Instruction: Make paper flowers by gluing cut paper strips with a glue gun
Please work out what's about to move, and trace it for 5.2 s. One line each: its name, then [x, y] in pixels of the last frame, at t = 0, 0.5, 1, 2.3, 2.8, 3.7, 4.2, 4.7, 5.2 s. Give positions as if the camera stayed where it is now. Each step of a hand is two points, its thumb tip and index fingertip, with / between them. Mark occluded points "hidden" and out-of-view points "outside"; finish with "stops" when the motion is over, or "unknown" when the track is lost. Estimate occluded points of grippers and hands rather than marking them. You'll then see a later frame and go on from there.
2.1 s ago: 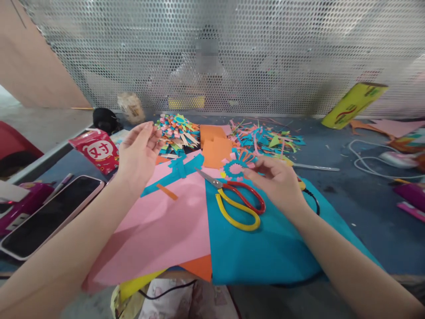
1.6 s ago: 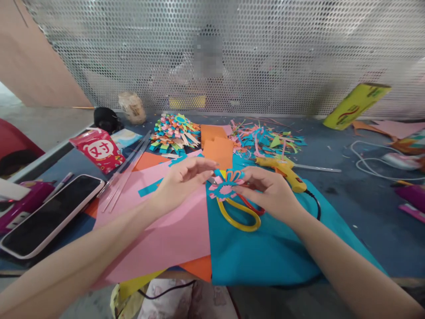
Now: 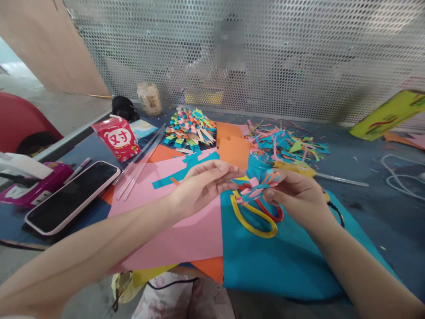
pink and blue paper flower: [256, 188] [256, 187] [263, 165] [255, 194] [254, 193] [257, 190] [262, 178] [253, 176] [252, 178]
left hand: [232, 164]/[230, 171] [216, 142]/[213, 159] [231, 258]/[223, 219] [243, 192]/[236, 206] [242, 189]/[220, 201] [243, 189]/[231, 199] [235, 174]/[236, 180] [225, 167]/[225, 162] [227, 166]/[226, 160]
right hand: [263, 191]/[269, 189] [259, 189]/[269, 186] [269, 167]/[275, 171] [262, 205]/[262, 216] [262, 205]/[263, 218] [263, 202]/[261, 212] [272, 181]/[275, 191] [260, 180]/[270, 180] [258, 181]/[269, 182]

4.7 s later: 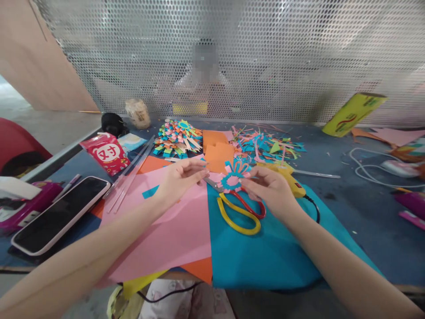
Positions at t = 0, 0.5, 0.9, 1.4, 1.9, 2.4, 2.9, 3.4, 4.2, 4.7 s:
pink and blue paper flower: [233, 178] [232, 180] [240, 171] [245, 165] [239, 171] [237, 171] [238, 172] [237, 173] [233, 177] [231, 180]
left hand: [208, 172]/[208, 167] [209, 171]/[208, 165] [216, 183]/[214, 172] [239, 215]/[240, 199] [252, 219]/[243, 215] [245, 210]/[243, 199] [243, 211]/[239, 207] [256, 235]/[228, 236] outside unknown
right hand: [237, 180]/[248, 180] [235, 182]/[248, 182] [245, 173]/[254, 173] [252, 166]/[259, 168] [243, 174]/[250, 173] [243, 173]/[249, 175] [242, 174]/[249, 174] [240, 174]/[245, 175] [237, 178]/[243, 180] [235, 180]/[241, 181]

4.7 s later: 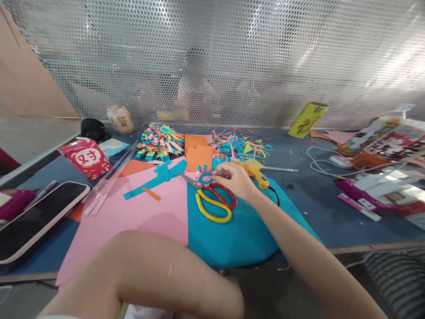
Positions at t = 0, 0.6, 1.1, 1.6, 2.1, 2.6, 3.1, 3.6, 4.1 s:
pink and blue paper flower: [207, 176] [208, 172] [207, 178] [207, 189] stops
right hand: [209, 176]/[215, 177] [211, 173]/[215, 174] [211, 181]/[208, 178] [203, 193]/[199, 185] [213, 181]/[208, 183] [215, 178]/[211, 180] [214, 181]/[209, 184] [209, 181]/[204, 184] [209, 183]/[201, 184]

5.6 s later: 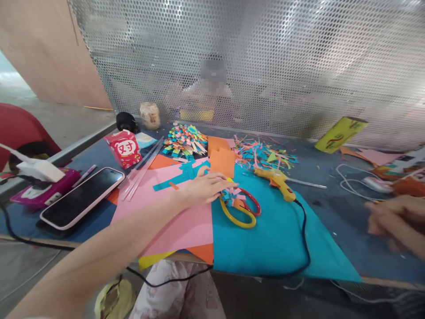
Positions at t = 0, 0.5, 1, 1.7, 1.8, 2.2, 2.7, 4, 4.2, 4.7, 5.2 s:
pink and blue paper flower: [232, 194] [233, 196] [233, 197] [230, 191] [229, 189] [233, 179] [230, 176] [234, 179] [233, 183] [213, 207] [208, 219]
left hand: [220, 192]/[235, 186] [221, 192]/[235, 187] [219, 191]/[233, 187] [217, 193]/[231, 182] [217, 191]/[230, 179] [228, 191]/[225, 165] [228, 187]/[221, 164] [206, 156]/[205, 150] [194, 155]/[191, 148] [191, 164]/[195, 162] [200, 161]/[198, 157]

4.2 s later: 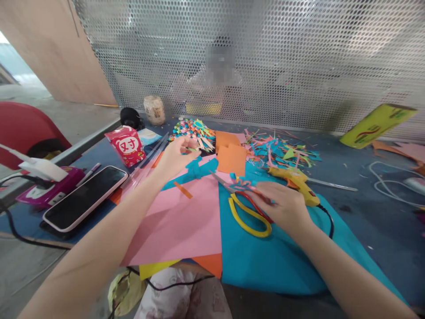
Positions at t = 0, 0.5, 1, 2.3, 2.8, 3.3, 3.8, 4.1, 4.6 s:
pink and blue paper flower: [244, 185] [221, 211] [215, 225] stops
scissors with yellow and red handles: [246, 206] [246, 206] [244, 201] [252, 180] [247, 192] stops
wide blue paper strip: [207, 167] [208, 166] [211, 164] [208, 147] [205, 144] [208, 147] stops
left hand: [200, 153]/[197, 146] [196, 162]/[202, 161] [206, 160]/[204, 155] [215, 155]/[207, 157] [216, 154]/[209, 155] [219, 157]/[213, 158] [221, 158]/[213, 161] stops
right hand: [249, 190]/[246, 193] [233, 212]/[232, 211] [243, 198]/[252, 199] [234, 178]/[248, 178] [232, 194]/[241, 196] [232, 196]/[242, 198] stops

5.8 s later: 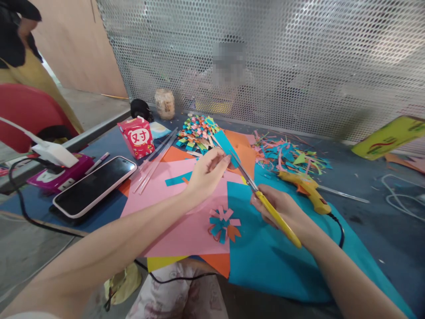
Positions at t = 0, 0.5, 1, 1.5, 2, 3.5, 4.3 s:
wide blue paper strip: [226, 147] [227, 148] [228, 149] [229, 150] [227, 150] [234, 158] [235, 158]

